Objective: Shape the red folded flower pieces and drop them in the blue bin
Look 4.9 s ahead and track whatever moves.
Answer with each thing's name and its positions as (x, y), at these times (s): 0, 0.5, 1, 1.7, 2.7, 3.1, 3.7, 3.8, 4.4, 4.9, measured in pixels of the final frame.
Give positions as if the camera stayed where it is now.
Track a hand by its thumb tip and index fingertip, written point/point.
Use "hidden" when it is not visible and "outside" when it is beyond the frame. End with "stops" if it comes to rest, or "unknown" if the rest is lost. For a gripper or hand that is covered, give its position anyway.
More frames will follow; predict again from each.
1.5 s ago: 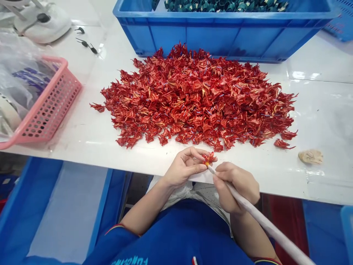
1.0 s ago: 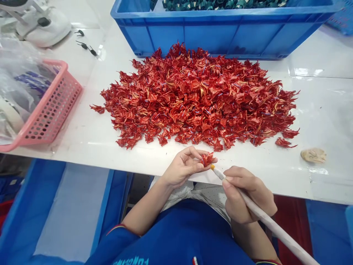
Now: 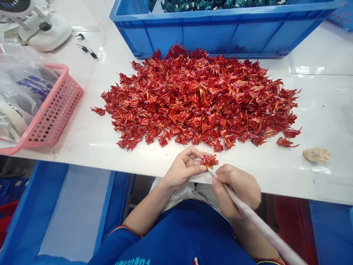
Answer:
white-handled brush with yellow bristles: (256, 219) (275, 217) (263, 203) (243, 189) (236, 170) (244, 170) (241, 164) (241, 161) (240, 165) (244, 168)
red folded flower piece: (210, 160) (208, 159) (208, 159) (208, 159) (217, 164) outside (312, 120) stops
left hand: (210, 168)/(200, 160) (207, 165)/(198, 159) (206, 164)/(198, 158) (204, 163)/(201, 156) (211, 175)/(210, 163) (215, 170)/(216, 167) (214, 167)/(216, 162) (214, 167)/(216, 161) (210, 167)/(214, 163) (205, 168)/(210, 166)
right hand: (215, 176)/(217, 189) (236, 176)/(237, 180) (253, 160)/(249, 155) (232, 157)/(245, 152) (213, 174)/(217, 168) outside outside outside outside outside

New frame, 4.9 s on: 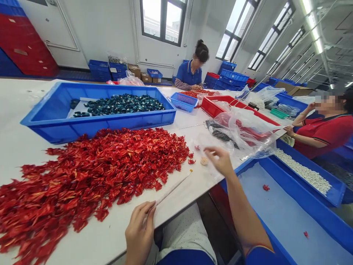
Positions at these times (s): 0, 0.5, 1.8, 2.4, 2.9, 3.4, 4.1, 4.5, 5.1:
white-handled brush with yellow bristles: (172, 188) (210, 170) hidden (214, 160) stops
red folded flower piece: hidden hidden hidden hidden (148, 198) (153, 200) (154, 195) (156, 196) (160, 198)
left hand: (152, 208)/(155, 204) (161, 206)/(157, 193) (142, 207)/(145, 203) (147, 198)/(151, 195) (150, 201)/(152, 195) (148, 198)/(151, 204) (152, 197)/(151, 206) (152, 200)/(153, 206) (155, 204)/(158, 204)
right hand: (203, 149)/(203, 149) (213, 174)/(207, 169) (199, 147)/(200, 147) (166, 181)/(164, 181) (152, 200)/(152, 206) (153, 202)/(155, 200) (155, 199)/(156, 196) (156, 201)/(157, 199) (160, 205)/(166, 190)

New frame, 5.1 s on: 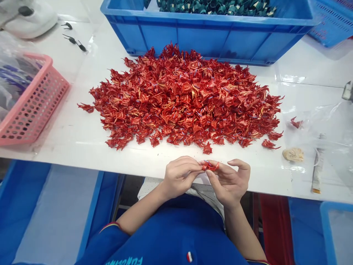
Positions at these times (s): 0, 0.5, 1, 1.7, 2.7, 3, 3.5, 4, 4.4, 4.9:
white-handled brush with yellow bristles: (318, 165) (318, 165) (318, 165) (318, 165) (318, 165) (318, 165) (318, 165) (318, 165) (320, 170) outside
red folded flower piece: (209, 166) (205, 162) (203, 161) (191, 164) (187, 167) (186, 169) (186, 169) (186, 169) (185, 168) (184, 167)
red folded flower piece: hidden hidden (218, 143) (215, 159) (204, 162) (204, 162) (209, 166) (204, 162) stops
left hand: (203, 169)/(205, 173) (204, 164)/(200, 170) (201, 163)/(196, 168) (193, 161)/(196, 163) (204, 166)/(198, 172) (202, 166)/(197, 173) (205, 170)/(207, 176) (200, 165)/(198, 170) (200, 166)/(195, 171) (205, 170)/(204, 159)
right hand: (206, 171)/(219, 162) (219, 156)/(221, 151) (214, 148)/(216, 143) (212, 162)/(218, 157) (205, 164)/(208, 164) (207, 165)/(208, 166) (207, 169)/(222, 163) (225, 167)/(232, 161) (322, 178)/(319, 178) (327, 178)/(345, 191)

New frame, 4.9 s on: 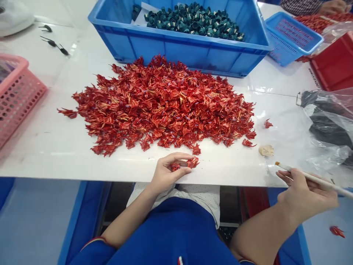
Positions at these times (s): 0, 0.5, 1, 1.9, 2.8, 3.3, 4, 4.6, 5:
white-handled brush with yellow bristles: (316, 180) (299, 204) (241, 201) (239, 194) (241, 198) (243, 201) (245, 200) (229, 199) (242, 201)
red folded flower piece: (192, 163) (191, 160) (190, 158) (188, 156) (189, 156) (190, 157) (189, 157) (190, 160) (192, 158)
left hand: (194, 168)/(193, 159) (189, 162)/(191, 156) (189, 161)/(189, 155) (190, 159)/(185, 155) (190, 157)/(187, 154) (191, 159)/(188, 155) (190, 158)/(188, 154) (192, 160)/(192, 155) (193, 161)/(192, 155)
right hand: (290, 167)/(302, 176) (268, 171)/(270, 166) (202, 169)/(205, 178) (195, 165)/(200, 178) (194, 162)/(198, 173) (194, 164)/(200, 177) (193, 165)/(200, 179) (196, 162)/(198, 175) (194, 165)/(199, 179)

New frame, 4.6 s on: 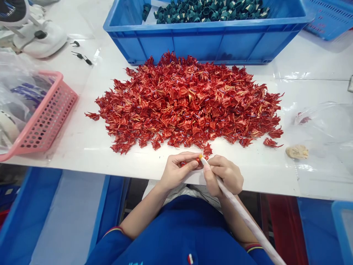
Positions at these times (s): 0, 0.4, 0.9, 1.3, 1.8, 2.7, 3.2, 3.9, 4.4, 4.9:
white-handled brush with yellow bristles: (243, 212) (260, 217) (256, 213) (254, 212) (250, 213) (259, 215) (253, 211) (243, 209) (247, 208) (246, 204)
left hand: (201, 162)/(202, 155) (203, 162)/(203, 155) (199, 158)/(200, 155) (196, 157)/(196, 153) (200, 159)/(196, 155) (196, 157)/(195, 154) (196, 156)/(196, 153) (200, 160)/(199, 151) (199, 157)/(198, 153) (196, 155)/(196, 153)
right hand: (206, 164)/(208, 178) (204, 167)/(210, 183) (210, 168)/(215, 183) (210, 167)/(214, 181) (203, 164)/(206, 179) (201, 170)/(209, 184) (206, 169)/(211, 183) (207, 168)/(210, 182) (203, 167)/(206, 180) (208, 168)/(212, 178)

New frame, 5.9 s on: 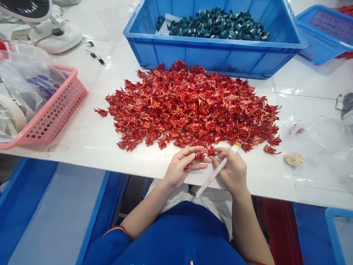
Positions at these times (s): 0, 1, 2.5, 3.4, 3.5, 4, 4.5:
white-handled brush with yellow bristles: (218, 169) (221, 183) (265, 205) (344, 196) outside (265, 166) (263, 164)
red folded flower piece: (202, 155) (206, 160) (207, 161) (335, 138) outside (313, 137) (313, 137)
left hand: (199, 154)/(201, 150) (211, 166)/(208, 158) (208, 160)/(201, 167) (202, 160)/(203, 162) (202, 160)/(204, 163) (202, 160)/(206, 160) (202, 163)/(205, 162)
right hand: (212, 156)/(217, 161) (209, 169)/(212, 182) (211, 158)/(212, 163) (337, 142)/(338, 148) outside (269, 149)/(274, 156) (262, 152)/(272, 157)

